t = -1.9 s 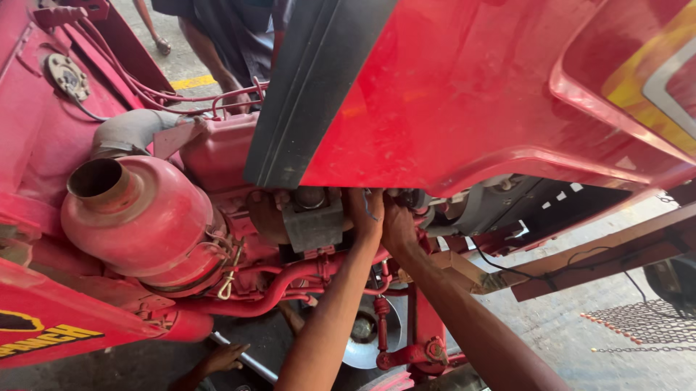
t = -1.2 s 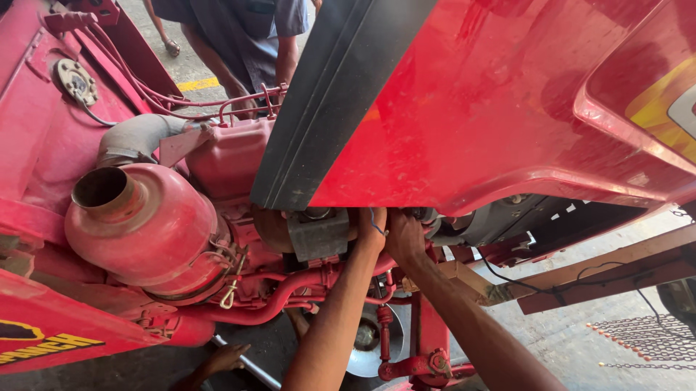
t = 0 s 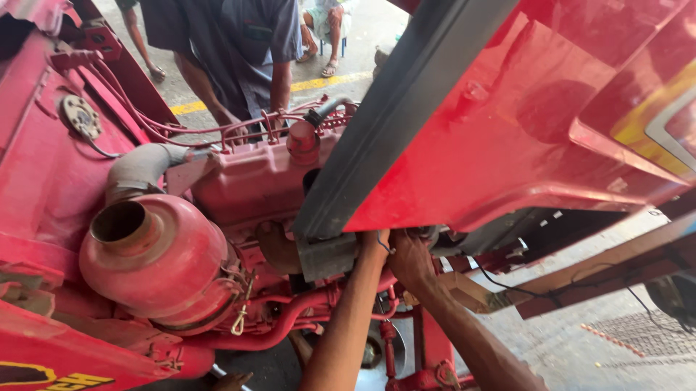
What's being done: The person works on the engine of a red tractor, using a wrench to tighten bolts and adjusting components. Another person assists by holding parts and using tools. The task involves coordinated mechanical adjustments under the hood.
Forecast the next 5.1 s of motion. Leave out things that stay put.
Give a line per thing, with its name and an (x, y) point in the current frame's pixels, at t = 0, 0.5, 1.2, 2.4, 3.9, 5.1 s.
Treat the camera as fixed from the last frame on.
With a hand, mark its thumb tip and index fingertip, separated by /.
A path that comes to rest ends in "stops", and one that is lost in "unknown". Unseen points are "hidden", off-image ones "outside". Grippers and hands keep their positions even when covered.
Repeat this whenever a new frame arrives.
left hand: (379, 200)/(374, 191) (375, 196)/(371, 192) (379, 206)/(375, 198) (369, 204)/(370, 200) (386, 219)/(376, 206) (401, 176)/(396, 173)
right hand: (391, 240)/(393, 225) (402, 235)/(392, 242) (400, 233)/(398, 246) (398, 235)/(403, 236) (398, 235)/(399, 232) unknown

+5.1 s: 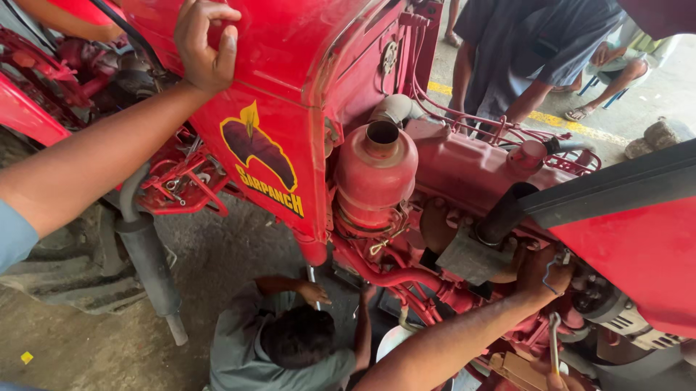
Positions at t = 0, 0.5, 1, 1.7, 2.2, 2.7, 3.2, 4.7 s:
silver wrench with yellow band: hidden (510, 351) (478, 320) (401, 300) (376, 146) (466, 96) (460, 101) hidden
left hand: (573, 260)/(570, 254) (553, 266)/(554, 255) (358, 272)/(373, 264) (280, 298)/(288, 291) (349, 170)/(360, 157) (447, 137)/(439, 140) (479, 170)/(477, 174) (536, 255)/(539, 256)

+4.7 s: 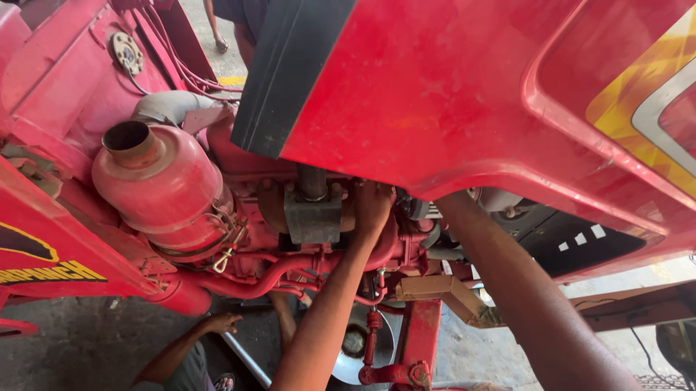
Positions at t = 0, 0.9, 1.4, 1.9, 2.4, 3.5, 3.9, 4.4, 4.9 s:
silver wrench with yellow band: hidden (132, 194) (235, 65) hidden hidden hidden hidden hidden hidden
left hand: (386, 176)/(390, 176) (387, 175)/(390, 177) (384, 176)/(386, 178) (385, 175)/(387, 173) (370, 170)/(373, 167) (381, 172)/(386, 171) (378, 170)/(385, 175) (388, 171)/(393, 168) (381, 164)/(389, 170)
right hand: (391, 190)/(389, 177) (395, 188)/(394, 175) (398, 187)/(397, 174) (401, 187)/(400, 175) (405, 195)/(404, 184) (393, 196)/(392, 185) (393, 190)/(393, 178) (396, 188)/(396, 177) (401, 189)/(401, 178)

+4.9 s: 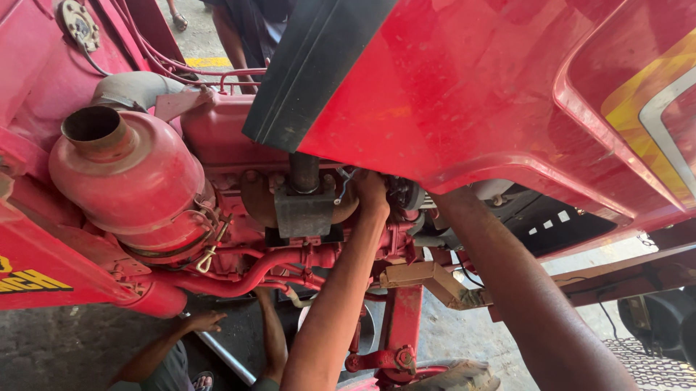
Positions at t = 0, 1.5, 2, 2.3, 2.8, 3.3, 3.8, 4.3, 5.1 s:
left hand: (373, 158)/(381, 164) (376, 140)/(374, 137) (381, 161)/(379, 170) (379, 143)/(377, 139) (375, 139)/(369, 126) (383, 125)/(374, 113) (370, 127)/(364, 123) (373, 188)/(372, 186) (361, 220)/(368, 218)

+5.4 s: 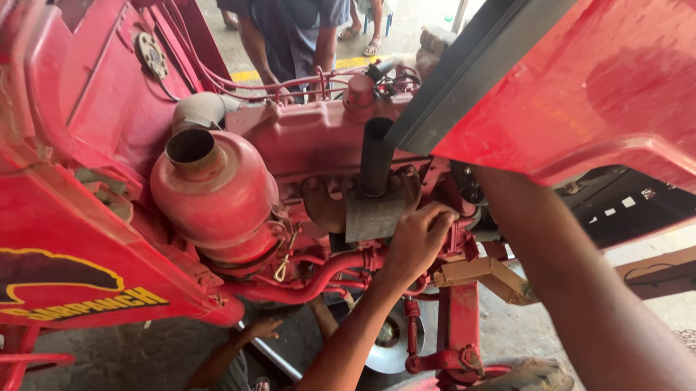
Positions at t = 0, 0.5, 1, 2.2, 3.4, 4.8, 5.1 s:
left hand: (450, 214)/(454, 214) (434, 197)/(451, 201) (434, 217)/(454, 199) (464, 226)/(463, 222) (441, 157)/(438, 150) (440, 156)/(436, 145) (443, 155)/(437, 145)

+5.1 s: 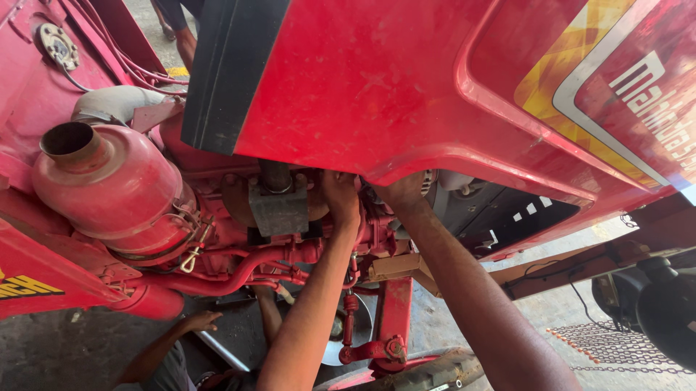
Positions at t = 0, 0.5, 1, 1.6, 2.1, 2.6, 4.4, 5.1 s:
left hand: (352, 164)/(347, 153) (349, 167)/(352, 162) (343, 175)/(349, 166) (343, 170)/(356, 164) (343, 239)/(366, 231) outside outside outside
right hand: (364, 159)/(372, 141) (364, 159)/(375, 141) (363, 159)/(371, 138) (366, 154)/(366, 143) (328, 132)/(321, 121) (315, 155)/(303, 141) unknown

